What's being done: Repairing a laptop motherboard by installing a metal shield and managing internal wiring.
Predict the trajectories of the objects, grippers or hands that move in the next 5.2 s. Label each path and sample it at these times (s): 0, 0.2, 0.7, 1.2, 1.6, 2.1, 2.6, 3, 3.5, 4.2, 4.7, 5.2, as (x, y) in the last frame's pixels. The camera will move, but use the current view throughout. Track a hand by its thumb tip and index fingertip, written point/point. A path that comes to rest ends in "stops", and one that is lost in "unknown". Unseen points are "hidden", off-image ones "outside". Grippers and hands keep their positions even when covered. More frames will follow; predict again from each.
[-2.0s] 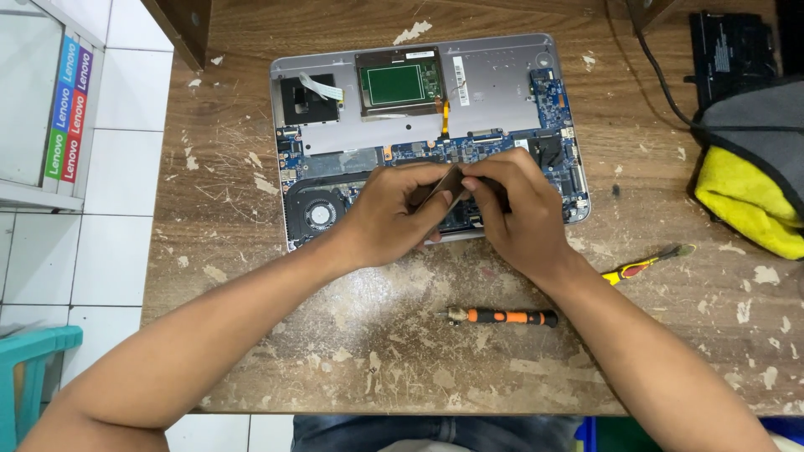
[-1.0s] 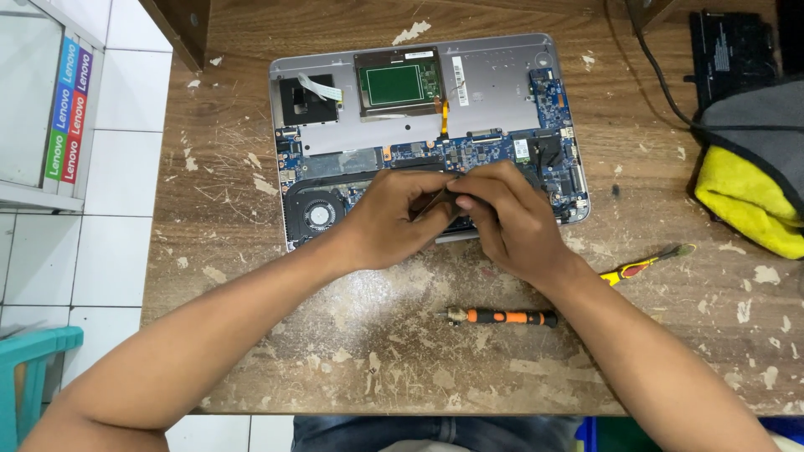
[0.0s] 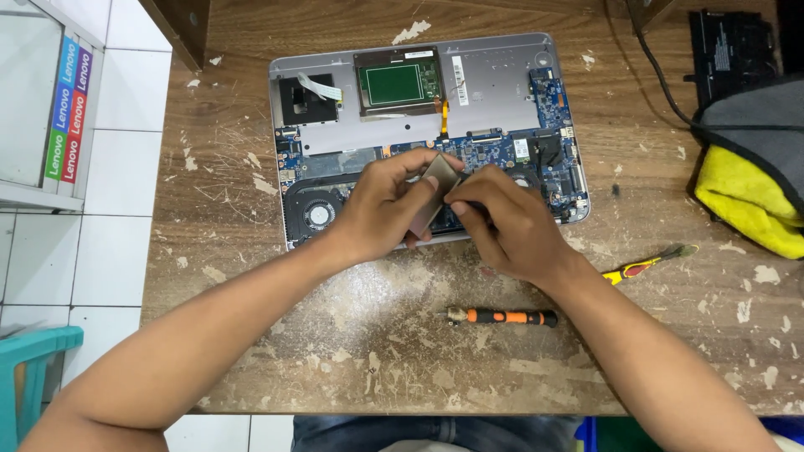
thin rectangular metal shield: (433, 193) (433, 193) (430, 197) (438, 195) (450, 191) (456, 203) (451, 194) (454, 198) (454, 216) (452, 217) (447, 231) (448, 239)
left hand: (423, 185)/(453, 168) (423, 184)/(455, 171) (413, 168)/(455, 173) (432, 175)/(463, 163) (451, 182)/(462, 144) (462, 202)/(469, 162) (454, 189)/(451, 149) (460, 195)/(459, 156) (461, 203)/(470, 187) (450, 193)/(461, 157) (450, 202)/(473, 161) (452, 220)/(472, 162)
right hand: (459, 198)/(448, 200) (444, 213)/(435, 214) (461, 197)/(449, 196) (474, 180)/(461, 177) (463, 203)/(454, 206) (484, 175)/(469, 174) (467, 202)/(459, 213) (469, 200)/(452, 206) (481, 179)/(468, 170) (471, 181)/(459, 177) (467, 193)/(452, 193) (463, 203)/(448, 205)

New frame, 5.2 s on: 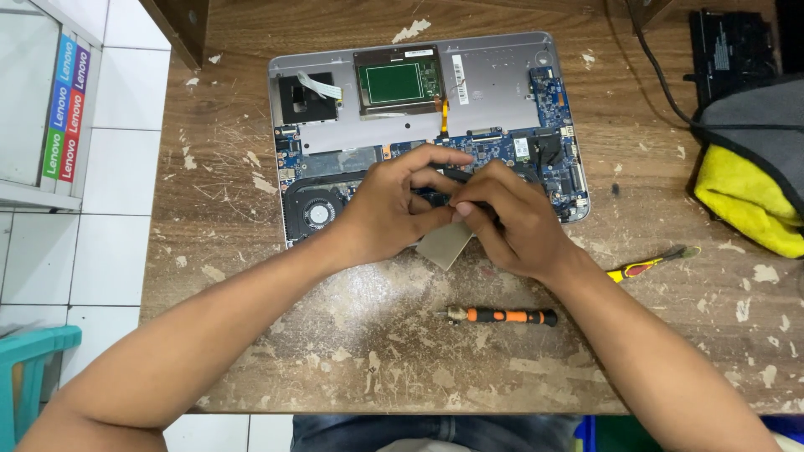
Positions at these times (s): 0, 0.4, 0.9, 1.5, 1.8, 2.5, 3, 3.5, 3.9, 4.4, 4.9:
thin rectangular metal shield: (447, 237) (449, 225) (450, 218) (447, 201) (443, 191) (441, 189) (442, 200) (444, 205) (452, 207) (449, 192) (450, 192)
left hand: (451, 218)/(471, 160) (451, 208)/(463, 152) (449, 198)/(456, 146) (437, 180)/(438, 144) (429, 169)/(435, 142) (426, 161)/(439, 147) (446, 167)/(462, 168) (446, 174)/(472, 168) (457, 192)/(471, 160) (445, 173)/(450, 151) (444, 165)/(452, 149)
right hand: (462, 201)/(448, 202) (473, 187)/(459, 196) (472, 183)/(460, 186) (474, 184)/(464, 192) (465, 192)/(461, 200) (454, 200)/(455, 201) (482, 173)/(480, 170) (469, 182)/(457, 180) (465, 189)/(458, 191) (464, 198)/(462, 204) (466, 182)/(465, 186)

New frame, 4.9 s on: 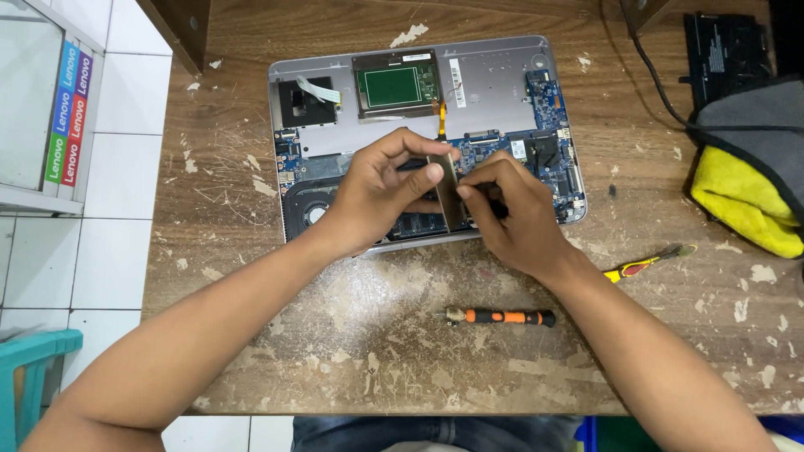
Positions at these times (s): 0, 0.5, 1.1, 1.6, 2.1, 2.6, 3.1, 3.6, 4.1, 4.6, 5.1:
thin rectangular metal shield: (447, 192) (448, 214) (452, 222) (456, 203) (450, 187) (446, 174) (445, 174) (454, 211) (458, 220) (456, 226) (458, 209)
left hand: (441, 166)/(449, 150) (453, 194)/(466, 178) (459, 206)/(461, 186) (453, 191)/(454, 162) (446, 178)/(448, 142) (435, 164)/(435, 130) (443, 170)/(440, 131) (461, 212)/(455, 167) (464, 219)/(453, 187) (464, 220)/(457, 193) (455, 202)/(452, 168)
right hand: (464, 182)/(462, 186) (480, 171)/(471, 170) (468, 184)/(458, 179) (476, 164)/(465, 156) (475, 169)/(465, 178) (479, 173)/(472, 190) (465, 188)/(457, 204) (469, 189)/(460, 192) (472, 190)/(465, 185) (468, 189)/(465, 183) (471, 165)/(464, 164)

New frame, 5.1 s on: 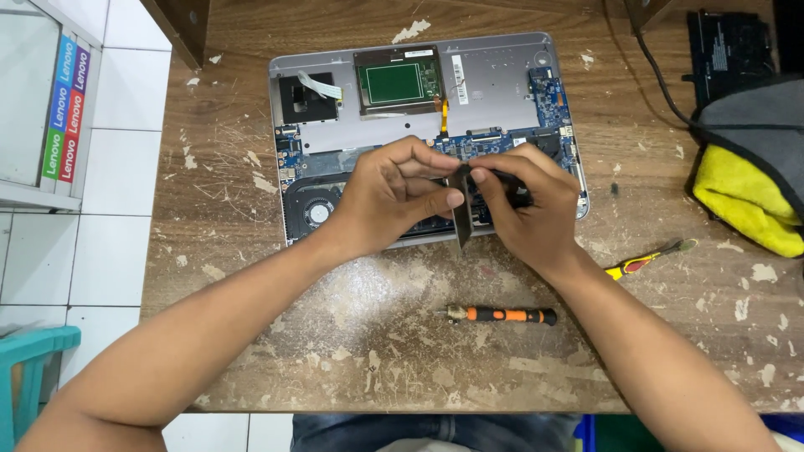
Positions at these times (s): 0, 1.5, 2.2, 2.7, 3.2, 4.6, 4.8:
thin rectangular metal shield: (461, 207) (477, 199) (475, 214) (477, 215) (479, 218) (484, 200) (490, 192)
left hand: (458, 200)/(455, 166) (469, 168)/(488, 162) (480, 167)/(507, 167) (487, 172)/(512, 168) (488, 174)/(512, 170) (483, 175)/(503, 159) (485, 191)/(508, 153)
right hand: (475, 163)/(468, 162) (503, 167)/(490, 158) (502, 224)/(488, 219) (514, 201)/(497, 200) (519, 206)/(505, 205) (495, 237)/(487, 237) (494, 236)/(486, 237)

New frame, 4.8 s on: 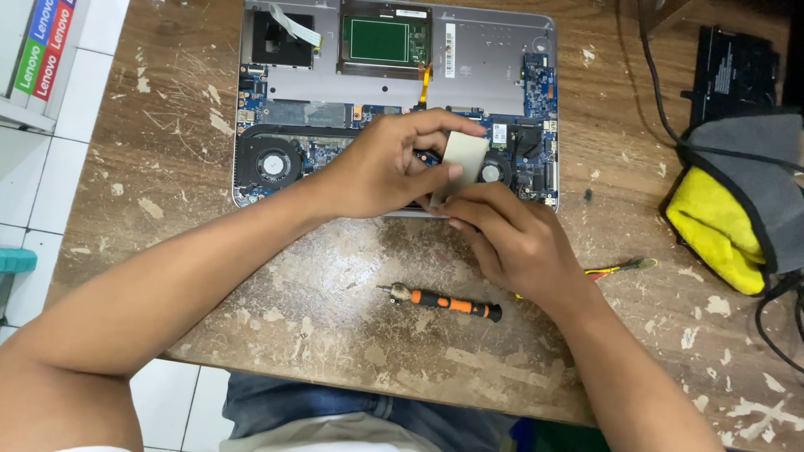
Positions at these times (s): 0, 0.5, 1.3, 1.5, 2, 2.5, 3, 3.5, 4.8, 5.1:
thin rectangular metal shield: (459, 168) (468, 179) (459, 207) (462, 194) (463, 170) (457, 203) (460, 192) (458, 216) (456, 193) (460, 199)
left hand: (453, 167)/(484, 130) (438, 185)/(495, 143) (444, 215)/(499, 151) (445, 205)/(497, 144) (448, 184)/(484, 126) (447, 207)/(494, 162) (447, 198)/(493, 150) (445, 217)/(491, 171) (450, 195)/(485, 153) (455, 203)/(497, 153)
right hand: (454, 215)/(445, 214) (445, 221)/(432, 217) (485, 181)/(476, 174) (499, 176)/(489, 166) (472, 207)/(465, 209) (491, 185)/(481, 178) (503, 180)/(491, 173) (486, 187)/(476, 181) (505, 177)/(487, 172) (489, 181)/(478, 177)

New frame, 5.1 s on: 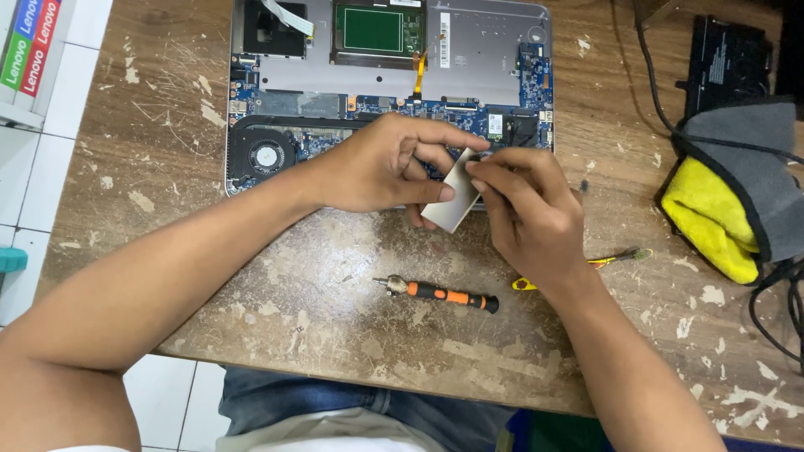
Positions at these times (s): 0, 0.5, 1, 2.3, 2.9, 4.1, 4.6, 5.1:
thin rectangular metal shield: (455, 191) (455, 176) (455, 179) (455, 189) (451, 189) (465, 154) (462, 156) (456, 158)
left hand: (450, 194)/(492, 144) (447, 165)/(485, 127) (447, 163)/(485, 130) (449, 180)/(485, 143) (445, 168)/(486, 143) (436, 155)/(475, 114) (450, 161)/(466, 122) (446, 158)/(461, 117)
right hand: (483, 172)/(473, 169) (488, 172)/(475, 170) (507, 162)/(492, 159) (503, 160)/(489, 154) (468, 182)/(457, 173) (460, 198)/(445, 189) (458, 202)/(444, 182) (472, 195)/(471, 186)

